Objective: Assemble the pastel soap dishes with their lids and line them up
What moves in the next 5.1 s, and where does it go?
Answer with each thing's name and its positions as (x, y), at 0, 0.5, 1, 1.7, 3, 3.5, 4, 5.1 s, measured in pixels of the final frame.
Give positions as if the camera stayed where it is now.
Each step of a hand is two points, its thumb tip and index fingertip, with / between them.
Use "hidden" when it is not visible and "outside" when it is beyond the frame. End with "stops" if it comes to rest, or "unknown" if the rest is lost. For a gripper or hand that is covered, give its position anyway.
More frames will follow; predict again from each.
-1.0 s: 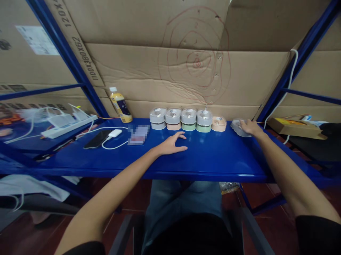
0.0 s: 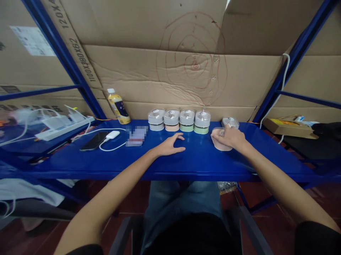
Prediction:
pink soap dish: (221, 140) (187, 146) (184, 141) (174, 132) (185, 143) (186, 145) (185, 147) (217, 128)
clear plastic lid: (220, 136) (187, 139) (211, 133) (209, 138) (185, 140) (186, 142) (186, 144) (217, 125)
cream soap dish base: hidden (190, 156) (184, 148) (184, 148) (190, 152) hidden hidden hidden
left hand: (185, 149)/(185, 134) (183, 159)/(186, 132) (183, 147)/(185, 143) (174, 137)/(174, 135) (185, 154)/(182, 126) (185, 156)/(182, 128) (184, 159)/(184, 132) (183, 150)/(184, 139)
right hand: (212, 134)/(223, 129) (191, 150)/(182, 131) (206, 136)/(204, 127) (207, 144)/(203, 132) (186, 150)/(175, 135) (186, 154)/(176, 137) (185, 157)/(177, 138) (215, 133)/(215, 128)

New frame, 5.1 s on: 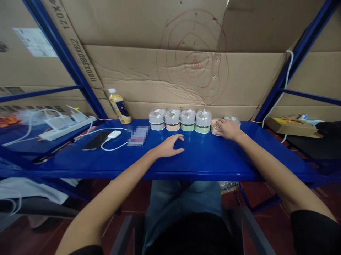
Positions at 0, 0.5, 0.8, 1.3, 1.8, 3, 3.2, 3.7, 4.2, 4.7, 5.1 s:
gray soap dish: (204, 118) (203, 118) (204, 118) (189, 144) (187, 144) (188, 142) (190, 144) (190, 145) (188, 145) (225, 113) (231, 117)
clear plastic lid: hidden hidden hidden (189, 139) (187, 141) (210, 126) (209, 127) (190, 139) (188, 142) (226, 111) hidden
left hand: (184, 150)/(185, 139) (184, 150)/(185, 139) (185, 150)/(185, 138) (181, 152)/(185, 135) (187, 156)/(184, 129) (185, 148)/(185, 143) (186, 152)/(187, 145) (187, 156)/(184, 129) (187, 157)/(184, 130) (185, 149)/(182, 131) (185, 150)/(182, 133)
right hand: (217, 133)/(216, 127) (204, 130)/(204, 112) (205, 126)/(204, 113) (203, 153)/(191, 136) (186, 153)/(182, 133) (205, 132)/(206, 122) (203, 133)/(205, 122) (192, 150)/(188, 132) (190, 157)/(184, 136) (221, 124)/(228, 109) (225, 118)/(239, 114)

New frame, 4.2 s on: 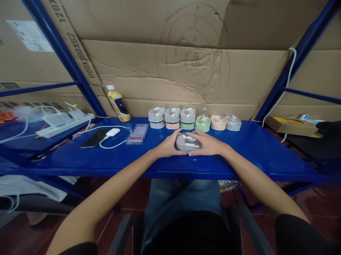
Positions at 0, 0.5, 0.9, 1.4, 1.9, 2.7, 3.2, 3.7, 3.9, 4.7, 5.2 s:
gray soap dish: (188, 143) (226, 112) (232, 115) (236, 115) stops
green soap dish: (202, 123) (202, 123) (202, 123) (202, 124) (198, 142) (178, 127) (190, 143) (186, 143) (186, 143) (187, 145) (190, 146)
clear plastic lid: (188, 140) (227, 110) hidden hidden hidden hidden hidden hidden hidden hidden hidden
clear plastic lid: hidden hidden hidden hidden (196, 138) (208, 130) (198, 131) (187, 140) (187, 141) (186, 142) (190, 143)
left hand: (187, 155)/(184, 128) (184, 147)/(182, 129) (184, 148)/(182, 131) (184, 148)/(183, 132) (186, 156)/(184, 128) (177, 134)/(175, 130) (186, 153)/(188, 136) (186, 155)/(183, 127) (186, 154)/(185, 129) (185, 156)/(187, 132) (184, 157)/(187, 133)
right hand: (189, 156)/(184, 134) (221, 122)/(229, 107) (225, 116)/(239, 112) (195, 134)/(198, 124) (189, 146)/(192, 130) (203, 134)/(204, 124) (196, 140)/(195, 122) (186, 153)/(181, 134) (186, 154)/(182, 134) (183, 155)/(181, 133) (191, 159)/(185, 136)

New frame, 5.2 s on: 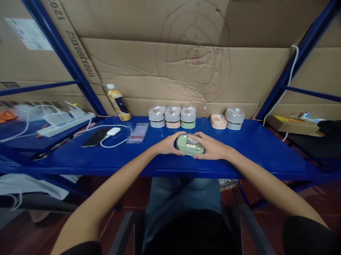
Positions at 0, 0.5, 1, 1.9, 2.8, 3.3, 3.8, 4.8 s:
green soap dish: (190, 145) (214, 110) (216, 113) (220, 114) stops
gray soap dish: (188, 113) (188, 113) (188, 113) (194, 122) (190, 144) (184, 131) (188, 140) (189, 139)
clear plastic lid: (190, 142) (214, 108) hidden hidden hidden hidden hidden hidden
clear plastic lid: hidden hidden hidden (195, 119) (192, 135) (206, 124) (208, 123) (189, 136)
left hand: (185, 156)/(188, 132) (185, 147)/(185, 130) (185, 146)/(185, 132) (182, 143)/(181, 124) (187, 156)/(186, 128) (181, 138)/(182, 134) (185, 147)/(186, 140) (190, 149)/(183, 124)
right hand: (192, 158)/(185, 135) (210, 118)/(217, 105) (212, 116)/(222, 109) (197, 132)/(194, 114) (194, 144)/(190, 128) (202, 127)/(203, 121) (202, 127)/(204, 120) (189, 149)/(182, 131)

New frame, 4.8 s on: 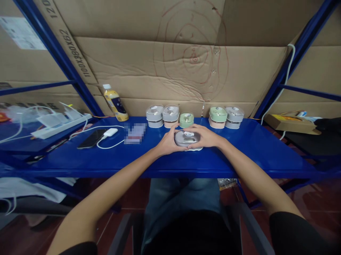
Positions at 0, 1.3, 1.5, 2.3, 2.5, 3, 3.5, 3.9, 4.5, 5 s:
gray soap dish: (188, 139) (193, 139) (202, 132) (200, 120) stops
green soap dish: (186, 120) (186, 120) (186, 120) (182, 123) (186, 137) (188, 144) (185, 134) (185, 134) (187, 143) (185, 142)
clear plastic lid: (188, 136) (193, 136) (202, 129) hidden hidden hidden hidden hidden hidden hidden
clear plastic lid: hidden hidden hidden hidden (190, 133) (187, 135) (210, 133) (209, 137) (189, 137) (187, 139)
left hand: (188, 150)/(182, 124) (183, 142)/(178, 127) (181, 141)/(180, 132) (180, 139)/(178, 129) (184, 144)/(178, 124) (185, 153)/(184, 128) (182, 141)/(183, 136) (181, 141)/(182, 136) (184, 152)/(181, 125) (183, 154)/(182, 124)
right hand: (188, 149)/(180, 131) (197, 151)/(193, 131) (202, 143)/(204, 130) (183, 134)/(184, 124) (184, 137)/(190, 130) (185, 144)/(181, 122) (206, 138)/(203, 129) (204, 145)/(204, 128) (190, 142)/(183, 128) (185, 147)/(178, 134)

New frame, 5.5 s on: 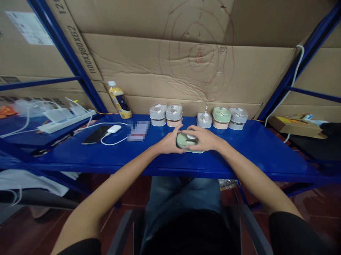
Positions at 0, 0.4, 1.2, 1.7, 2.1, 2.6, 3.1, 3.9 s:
green soap dish: (188, 141) (189, 142) (198, 123) (203, 113) (203, 113) (206, 113) stops
gray soap dish: (174, 112) (174, 112) (174, 112) (174, 112) (175, 111) (189, 115) (191, 142) (185, 130)
clear plastic lid: (188, 138) (189, 139) (199, 120) hidden hidden hidden hidden hidden
clear plastic lid: hidden hidden hidden hidden hidden (190, 112) (191, 139) (215, 125)
cream soap dish base: hidden hidden hidden hidden hidden hidden (196, 152) (189, 144)
left hand: (186, 152)/(184, 124) (187, 153)/(185, 127) (179, 137)/(177, 122) (180, 130)/(179, 118) (185, 120)/(180, 106) (189, 126)/(190, 113) (190, 155)/(189, 126) (181, 134)/(182, 133)
right hand: (187, 148)/(180, 133) (187, 152)/(180, 133) (198, 132)/(201, 115) (199, 118)/(209, 108) (199, 117)/(207, 107) (207, 115)/(206, 113) (191, 153)/(187, 132) (209, 121)/(207, 121)

